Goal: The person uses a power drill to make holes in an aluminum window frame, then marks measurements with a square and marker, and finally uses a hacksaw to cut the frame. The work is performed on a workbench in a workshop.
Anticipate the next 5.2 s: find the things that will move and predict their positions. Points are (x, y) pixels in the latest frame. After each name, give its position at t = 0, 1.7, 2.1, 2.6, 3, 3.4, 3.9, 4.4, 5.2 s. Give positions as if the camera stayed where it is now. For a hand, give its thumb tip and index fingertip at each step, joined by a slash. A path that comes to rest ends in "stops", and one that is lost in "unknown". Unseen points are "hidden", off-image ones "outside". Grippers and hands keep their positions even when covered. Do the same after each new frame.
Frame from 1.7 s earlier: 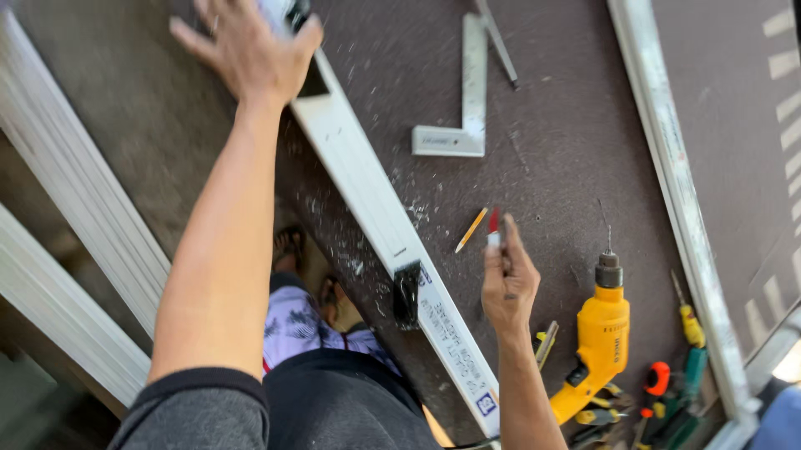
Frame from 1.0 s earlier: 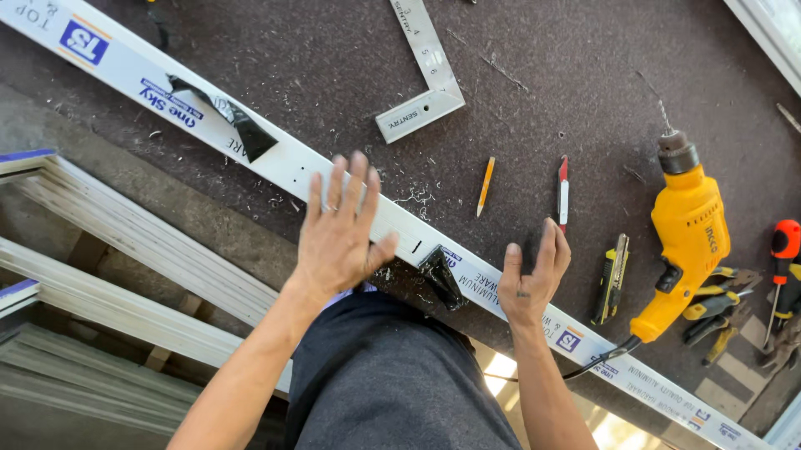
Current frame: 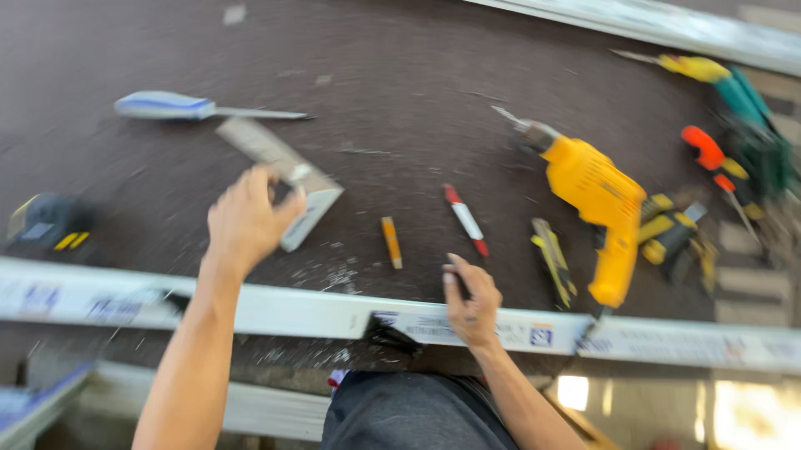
steel try square: (304, 181) (377, 207) stops
pliers with worn black and yellow handles: (695, 260) (698, 269) (574, 298) (429, 372) (404, 416) (374, 404) (366, 353) (372, 346) (377, 341)
orange and black screwdriver: (720, 175) (720, 175) (720, 175) (716, 162) (656, 236) (492, 272) (462, 289) (478, 310) (459, 323)
right hand: (449, 275)/(451, 257) (682, 265)/(699, 262) (595, 309)/(591, 288) (724, 145)/(705, 148) (659, 245)/(679, 207) (500, 316)/(491, 273) (493, 320)/(472, 274) (525, 332)/(483, 294) (492, 336)/(450, 307)

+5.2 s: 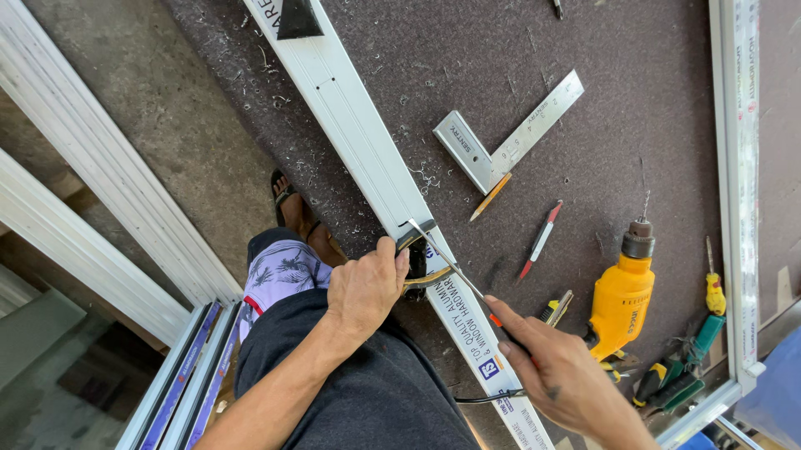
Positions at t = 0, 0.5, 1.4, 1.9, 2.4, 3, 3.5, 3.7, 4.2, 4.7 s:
orange and black screwdriver: (492, 315) (472, 304) (484, 319) (476, 316) (485, 316) (480, 321) (451, 304) (471, 317) (450, 297) (460, 301)
right hand: (502, 347)/(490, 294) (479, 335)/(475, 296) (506, 357)/(478, 293) (482, 344)/(471, 294) (499, 343)/(482, 285) (490, 348)/(476, 292) (450, 321)/(451, 279) (473, 340)/(467, 287) (450, 315)/(451, 274) (460, 318)/(456, 270)

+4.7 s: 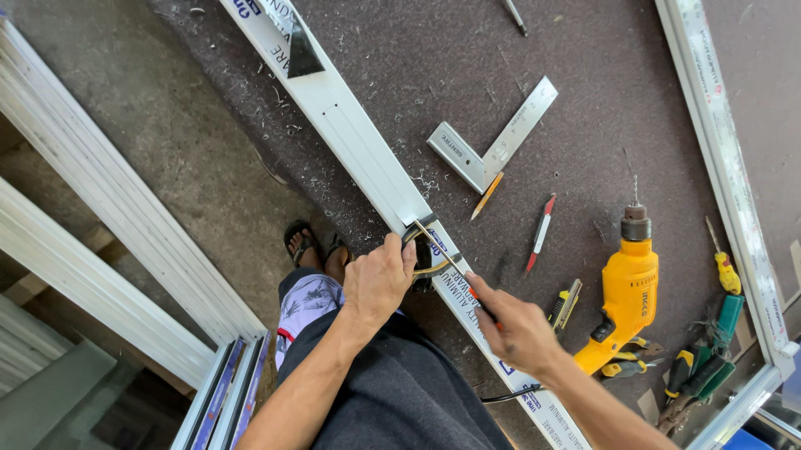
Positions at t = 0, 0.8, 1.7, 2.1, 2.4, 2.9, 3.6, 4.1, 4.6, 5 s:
pliers with worn black and yellow handles: (417, 251) (415, 248) (412, 242) (409, 240) (409, 238) (409, 236) (406, 233) (404, 230) (401, 228) (398, 223)
orange and black screwdriver: (473, 291) (473, 294) (468, 289) (479, 283) (470, 283) (462, 283) (469, 279) (463, 279) (456, 275) (455, 269)
left hand: (412, 243)/(396, 254) (409, 239)/(392, 251) (406, 233)/(390, 242) (403, 229)/(386, 239) (405, 229)/(389, 239) (404, 226)/(388, 237) (399, 222)/(384, 233) (397, 221)/(382, 232) (395, 219)/(379, 229) (392, 215)/(376, 225)
right hand: (476, 311)/(467, 266) (479, 316)/(466, 270) (473, 311)/(464, 263) (495, 313)/(480, 267) (474, 305)/(463, 259) (464, 303)/(460, 256) (476, 304)/(466, 257) (469, 300)/(460, 254) (459, 296)/(453, 251) (460, 293)/(451, 245)

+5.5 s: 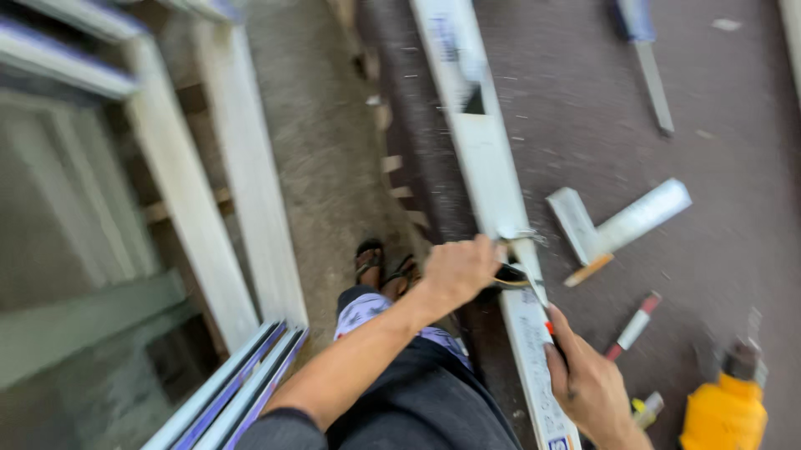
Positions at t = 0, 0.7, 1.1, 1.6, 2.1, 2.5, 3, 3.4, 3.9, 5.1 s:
pliers with worn black and yellow handles: (503, 262) (502, 261) (502, 260) (494, 251) (492, 249) (491, 247) (490, 239) (487, 235) (485, 231) (483, 222)
orange and black screwdriver: (549, 326) (544, 329) (552, 331) (559, 314) (555, 309) (538, 316) (537, 312) (548, 303) (552, 292) (545, 291)
left hand: (500, 250)/(479, 256) (500, 253)/(480, 258) (499, 248)/(478, 254) (493, 239)/(473, 245) (490, 236)/(470, 242) (488, 236)/(468, 240) (486, 230)/(467, 235) (484, 224)/(466, 229) (483, 217)/(464, 221) (482, 209)/(462, 213)
right hand: (549, 351)/(553, 301) (540, 350)/(546, 307) (549, 354)/(555, 306) (564, 344)/(563, 296) (564, 343)/(562, 293) (536, 340)/(542, 294) (530, 332)/(539, 285) (547, 325)/(550, 280) (556, 320)/(555, 273) (544, 310)/(548, 267)

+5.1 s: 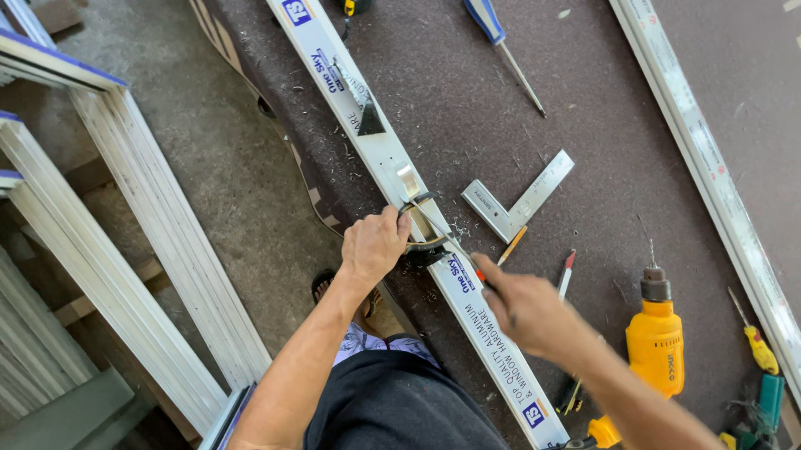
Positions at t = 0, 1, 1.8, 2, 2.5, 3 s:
pliers with worn black and yellow handles: (413, 226) (419, 217) stops
orange and black screwdriver: (479, 274) (489, 244) (467, 266) (485, 254) (478, 260) (472, 257)
left hand: (408, 215)/(393, 223) (413, 204)/(398, 215) (414, 202)/(400, 213) stops
right hand: (483, 291)/(476, 252) (500, 267)/(494, 234) (469, 281)/(465, 238) (492, 273)/(482, 233) (481, 280)/(475, 239) (471, 272)/(464, 231)

